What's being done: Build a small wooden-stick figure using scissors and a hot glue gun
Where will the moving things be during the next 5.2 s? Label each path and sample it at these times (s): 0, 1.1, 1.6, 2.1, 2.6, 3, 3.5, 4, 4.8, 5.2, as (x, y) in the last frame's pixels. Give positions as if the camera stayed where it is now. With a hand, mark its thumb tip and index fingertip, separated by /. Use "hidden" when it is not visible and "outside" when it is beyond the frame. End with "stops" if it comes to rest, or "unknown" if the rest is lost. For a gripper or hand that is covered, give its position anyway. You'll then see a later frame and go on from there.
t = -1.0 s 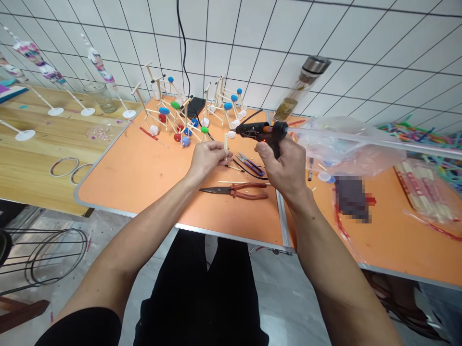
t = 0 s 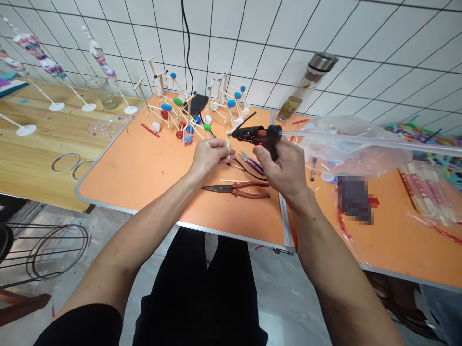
black hot glue gun: (260, 136) (275, 125) (276, 124) (276, 125) (275, 125) (275, 125) (274, 125) (274, 127) (261, 152) (255, 154)
right hand: (255, 146)/(253, 147) (270, 135)/(266, 140) (271, 134)/(267, 140) (270, 134)/(266, 142) (270, 134)/(266, 141) (269, 135)/(265, 141) (269, 134)/(266, 141) (268, 136)/(265, 142) (256, 162)/(256, 157) (250, 164)/(255, 164)

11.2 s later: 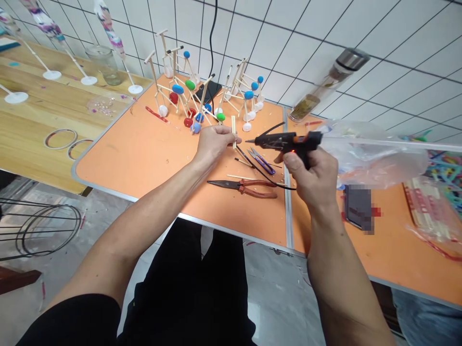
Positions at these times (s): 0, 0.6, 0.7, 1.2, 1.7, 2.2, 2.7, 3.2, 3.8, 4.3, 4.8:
black hot glue gun: (290, 143) (311, 132) (307, 135) (293, 141) (281, 145) (276, 146) (276, 144) (298, 146) stops
short glued wooden stick piece: (234, 132) (238, 135) (238, 135) (243, 140) (244, 140) (246, 141) (246, 142) (247, 142) (249, 144) (253, 148) (255, 152)
left hand: (239, 138)/(237, 138) (249, 139)/(240, 140) (250, 140)/(241, 140) (253, 144)/(245, 143) (254, 145)/(246, 144) (262, 145)/(248, 146) (260, 148)/(249, 147) (259, 147)/(248, 146) (262, 150)/(250, 149) (267, 153)/(254, 153) (270, 160)/(255, 159)
right hand: (283, 153)/(278, 159) (302, 134)/(298, 146) (292, 141)/(295, 147) (278, 148)/(281, 150) (274, 151)/(276, 156) (276, 154)/(281, 154) (288, 155)/(278, 155) (279, 146)/(270, 152) (263, 151)/(263, 151) (257, 149)/(257, 149) (254, 150)/(257, 152)

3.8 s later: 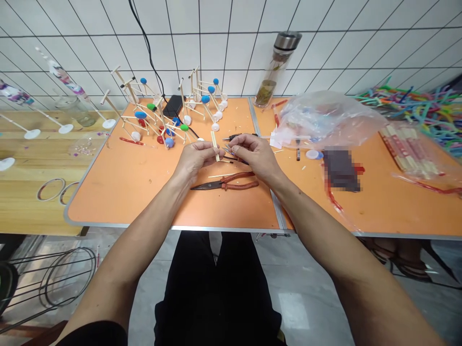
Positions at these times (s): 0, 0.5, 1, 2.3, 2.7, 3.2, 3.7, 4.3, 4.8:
short glued wooden stick piece: (215, 146) (219, 149) (223, 151) (224, 153) (224, 153) (219, 150) (215, 145) (217, 146) (219, 146)
left hand: (226, 149)/(219, 150) (230, 150)/(223, 152) (236, 155)/(226, 157) (231, 158)/(227, 157) (231, 157)/(225, 159) (231, 151)/(219, 153) (224, 145)/(214, 147) (226, 147)/(215, 148) (227, 147)/(217, 149)
right hand: (229, 149)/(231, 148) (222, 149)/(225, 148) (221, 151)/(226, 150) (221, 151)/(228, 152) (221, 152)/(228, 152) (222, 145)/(227, 149) (221, 147)/(227, 152) (219, 154)/(222, 155) (219, 155)/(223, 157)

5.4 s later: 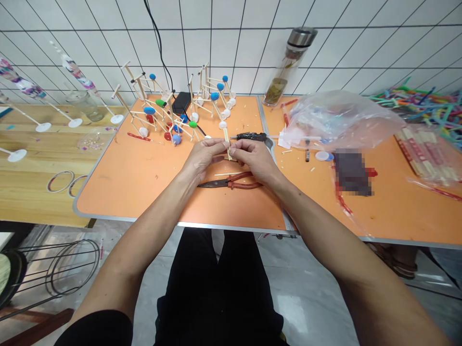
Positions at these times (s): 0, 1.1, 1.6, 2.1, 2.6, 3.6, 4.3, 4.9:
short glued wooden stick piece: (227, 143) (225, 144) (226, 144) (226, 144) (226, 144) (231, 149) (230, 153) (230, 142)
left hand: (235, 142)/(228, 144) (235, 144)/(225, 146) (236, 144)/(227, 146) (238, 144)/(226, 146) (238, 143)/(226, 146) (234, 139)/(238, 139) (235, 144)/(236, 145) (240, 139)/(237, 140)
right hand: (229, 152)/(233, 155) (226, 153)/(229, 156) (226, 152)/(230, 156) (226, 152)/(230, 156) (226, 151)/(230, 156) (228, 149)/(227, 159) (226, 159)/(226, 164) (229, 146)/(232, 156)

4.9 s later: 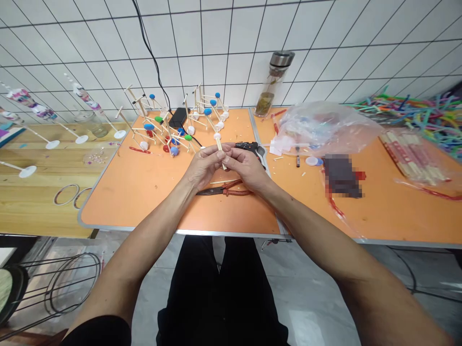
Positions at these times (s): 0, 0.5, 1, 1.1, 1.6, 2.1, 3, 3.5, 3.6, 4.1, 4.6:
black hot glue gun: (248, 146) (248, 146) (248, 146) (248, 146) (246, 148) (245, 135) (244, 133) (235, 148) (235, 148) (246, 140) (237, 155)
short glued wooden stick piece: (221, 154) (220, 153) (214, 151) (211, 149) (208, 148) (206, 148) (203, 148) (202, 148) (201, 148) (204, 148) (213, 154)
left hand: (229, 151)/(228, 151) (228, 153)/(223, 153) (222, 148)/(214, 150) (219, 145)/(211, 149) (214, 145)/(206, 149) (214, 144)/(206, 149) (209, 143)/(203, 150) (208, 142)/(202, 149) (207, 142)/(202, 150) (210, 143)/(203, 149) (218, 150)/(213, 152)
right hand: (219, 158)/(224, 165) (218, 155)/(225, 163) (237, 147)/(238, 149) (253, 143)/(252, 145) (251, 159)/(254, 159) (249, 150)/(253, 144) (240, 141)/(247, 150) (231, 154)/(233, 154) (231, 155)/(232, 154) (241, 144)/(248, 147) (237, 162)/(237, 154)

